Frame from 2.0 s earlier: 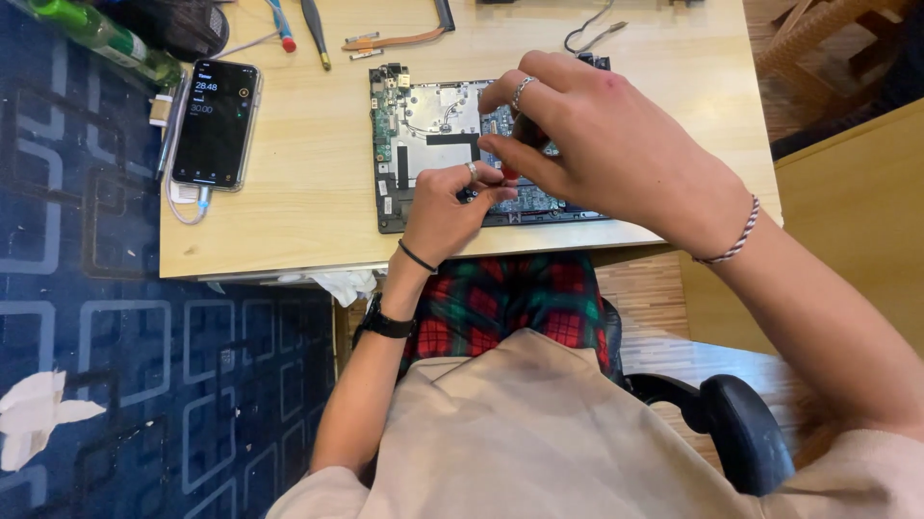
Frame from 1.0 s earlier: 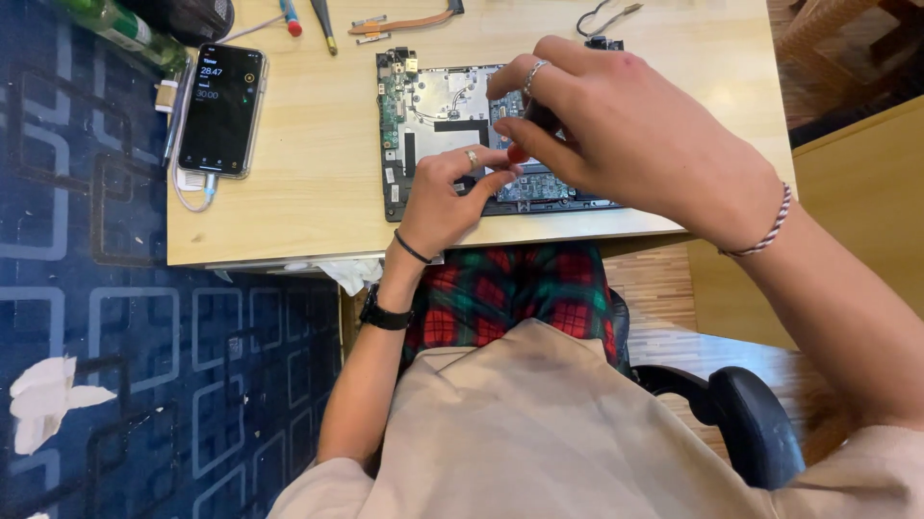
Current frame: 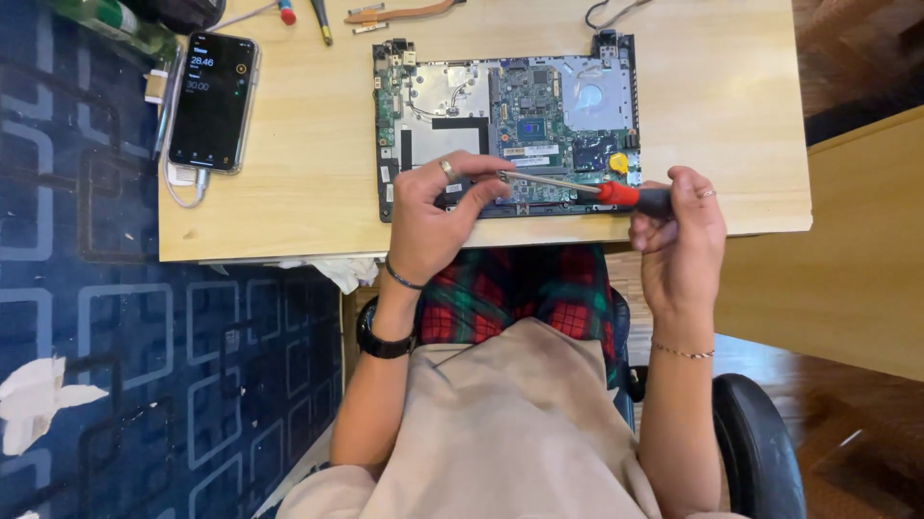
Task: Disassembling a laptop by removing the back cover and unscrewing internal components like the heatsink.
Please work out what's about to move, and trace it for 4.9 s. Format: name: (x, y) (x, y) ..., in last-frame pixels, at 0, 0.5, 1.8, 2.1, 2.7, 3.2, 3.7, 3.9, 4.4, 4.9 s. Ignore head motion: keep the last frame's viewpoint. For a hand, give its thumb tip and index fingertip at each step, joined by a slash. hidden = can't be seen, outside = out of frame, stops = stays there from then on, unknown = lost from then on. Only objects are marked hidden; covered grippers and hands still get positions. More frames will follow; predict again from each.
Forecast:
red and black screwdriver: (621, 195) (665, 203) (638, 178) (621, 161) (536, 142) (525, 182) (539, 189) (536, 192) (564, 164) (538, 154)
left hand: (515, 183)/(517, 169) (457, 168)/(463, 157) (458, 172)/(465, 168) (471, 173)/(478, 166) (528, 174)/(510, 188) (534, 181)/(523, 181) (541, 198)/(546, 195) (539, 193)/(550, 201) (562, 194)/(546, 194) (528, 193)/(535, 189)
right hand: (685, 180)/(676, 176) (753, 193)/(747, 188) (694, 152)/(715, 153) (648, 143)/(685, 122) (494, 147)/(549, 108) (548, 176)/(537, 175) (531, 190)/(555, 177) (575, 190)/(557, 189) (622, 168)/(555, 134) (520, 168)/(526, 136)

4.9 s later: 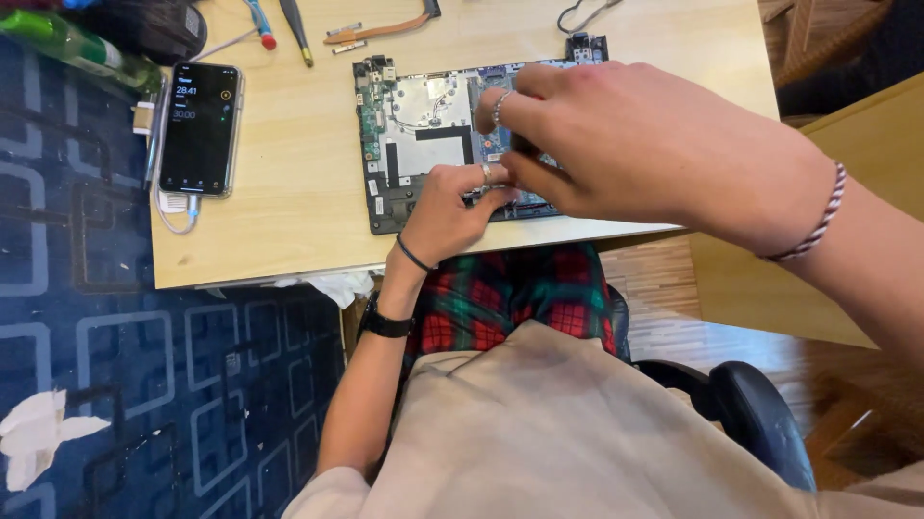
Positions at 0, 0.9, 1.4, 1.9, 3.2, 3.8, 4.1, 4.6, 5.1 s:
red and black screwdriver: (521, 148) (536, 163) (537, 160) (538, 156) (644, 168) (645, 205) (669, 195) (663, 166) (654, 164)
left hand: (517, 190)/(524, 186) (527, 192)/(506, 188) (529, 193)/(516, 163) (525, 188)/(518, 140) (490, 196)/(503, 175) (534, 187)/(538, 179) (539, 179)/(543, 169) (518, 171)/(522, 168) (519, 173)/(521, 170)
right hand: (505, 163)/(509, 132) (499, 182)/(510, 149) (507, 176)/(504, 143) (509, 172)/(506, 136) (692, 143)/(698, 143) (702, 194)/(700, 188) (745, 185)/(735, 175) (739, 143)/(746, 134) (726, 138)/(737, 131)

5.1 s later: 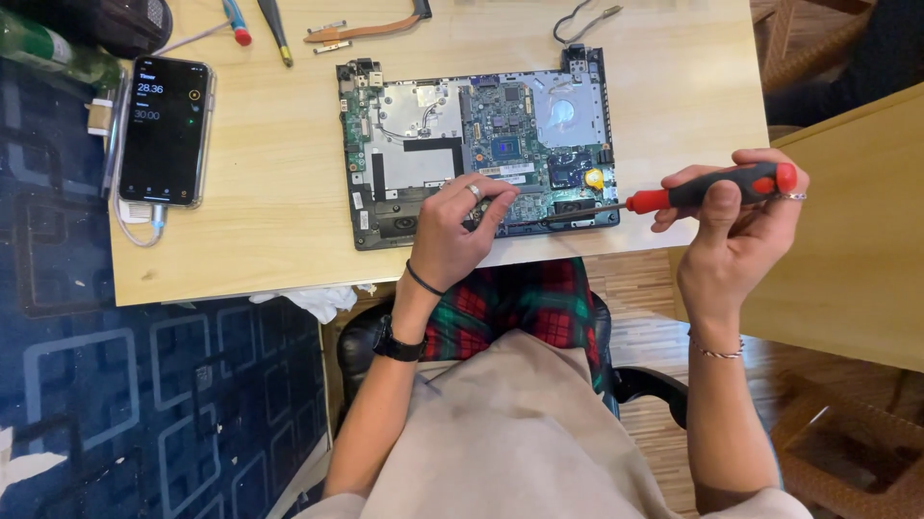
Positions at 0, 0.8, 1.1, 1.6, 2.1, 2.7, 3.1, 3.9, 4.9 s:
red and black screwdriver: (653, 200) (639, 202) (642, 198) (613, 180) (577, 210) (590, 210) (592, 202) (611, 200) (609, 190)
left hand: (512, 197)/(514, 194) (511, 196)/(513, 193) (512, 196)/(514, 191) (574, 212)/(575, 223) (577, 213)/(558, 225) (585, 217)/(598, 221) (585, 221)/(582, 216) (592, 231)/(576, 191) (573, 209)/(563, 209)
right hand: (730, 183)/(738, 172) (712, 188)/(729, 170) (684, 186)/(709, 171) (579, 205)/(610, 167) (575, 197)/(595, 191) (647, 218)/(600, 193) (572, 187)/(618, 168) (577, 210)/(600, 162) (578, 206)/(577, 160)

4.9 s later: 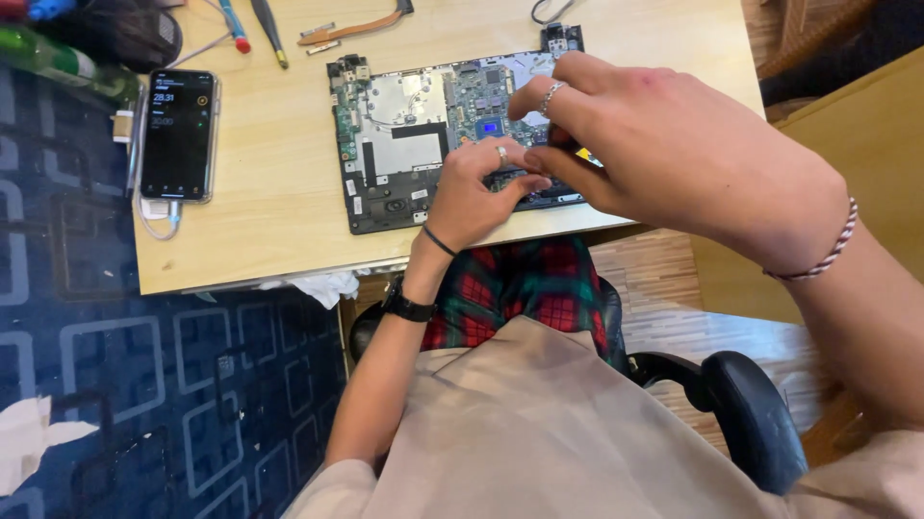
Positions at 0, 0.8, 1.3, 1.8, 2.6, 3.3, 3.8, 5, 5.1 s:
left hand: (548, 177)/(539, 178) (548, 184)/(551, 179) (527, 195)/(530, 186) (528, 192)/(528, 189) (527, 183)/(515, 176) (517, 174)/(510, 165) stops
right hand: (531, 159)/(528, 115) (546, 158)/(542, 113) (548, 163)/(549, 116) (574, 150)/(572, 103) (571, 121)/(577, 88) (581, 127)/(584, 87) (579, 130)/(582, 87) (590, 129)/(590, 77) (589, 128)/(589, 80)

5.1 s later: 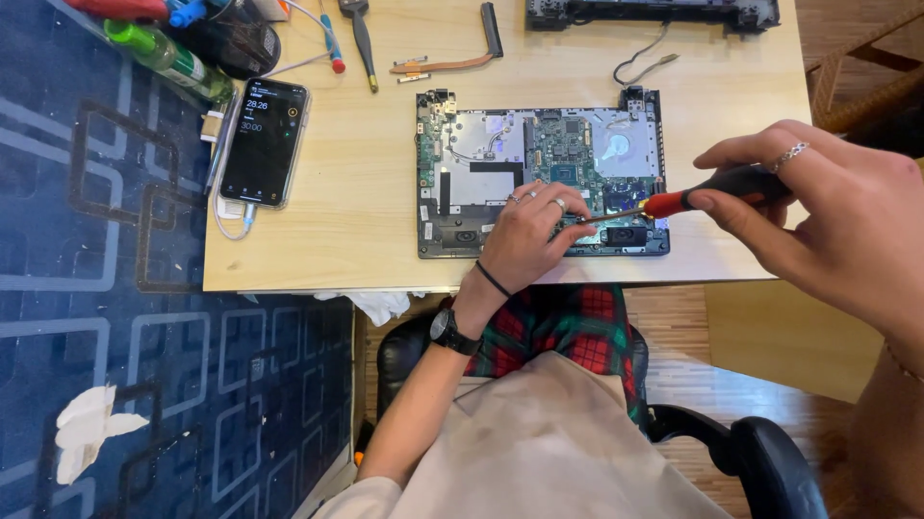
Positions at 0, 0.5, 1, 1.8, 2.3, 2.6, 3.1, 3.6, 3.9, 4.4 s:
red and black screwdriver: (671, 203) (668, 205) (667, 206) (794, 167) (762, 200) (758, 202) (762, 199) (749, 194) (749, 199) (729, 194)
left hand: (595, 228)/(583, 221) (587, 227)/(586, 222) (590, 226)/(589, 223) (566, 200)/(575, 191) (568, 201)/(578, 198) (569, 203)/(578, 199) (570, 205)/(579, 201) (577, 206)/(585, 202) (664, 210)/(677, 178) (700, 222)/(707, 222)
right hand: (701, 203)/(705, 158) (698, 211)/(705, 163) (694, 207)/(704, 162) (837, 123)/(894, 107) (793, 156)/(837, 158) (788, 156)/(828, 157) (786, 157)/(835, 156) (747, 167)/(799, 151) (755, 170)/(808, 172) (725, 206)/(721, 183)

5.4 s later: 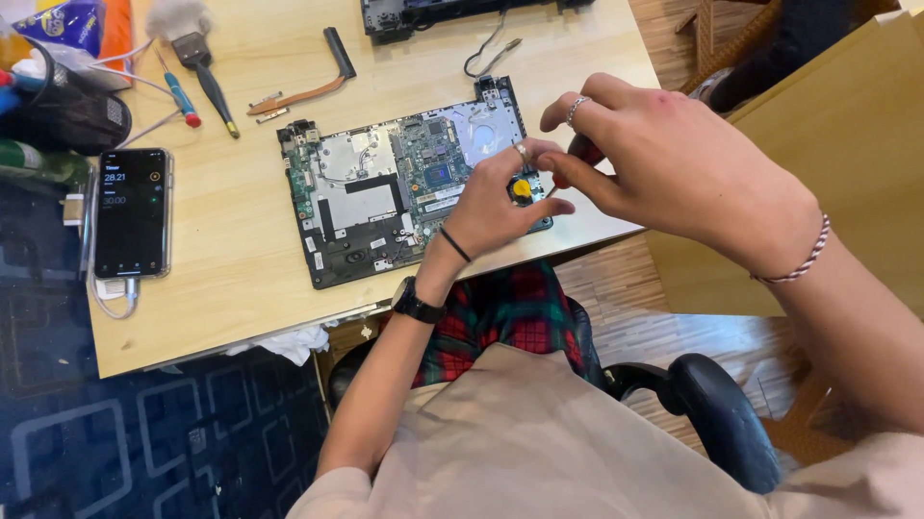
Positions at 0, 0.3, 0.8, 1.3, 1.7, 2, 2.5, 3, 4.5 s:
red and black screwdriver: (575, 163) (576, 169) (610, 162) (666, 172) (672, 198) (667, 214) (595, 263) (583, 246) (562, 246)
left hand: (578, 208)/(565, 160) (582, 211)/(542, 170) (533, 198)/(543, 182) (541, 205)/(533, 210) (538, 195)/(527, 200) (511, 187)/(507, 201) (470, 254)/(469, 267) (444, 238)/(457, 237) (446, 252)/(453, 262)
right hand: (542, 160)/(563, 130) (548, 167)/(574, 138) (610, 131)/(621, 120) (715, 124)/(723, 131) (740, 160)/(743, 169) (741, 181)/(743, 194) (656, 233)/(656, 242) (643, 225)/(649, 231) (619, 236)/(639, 218)

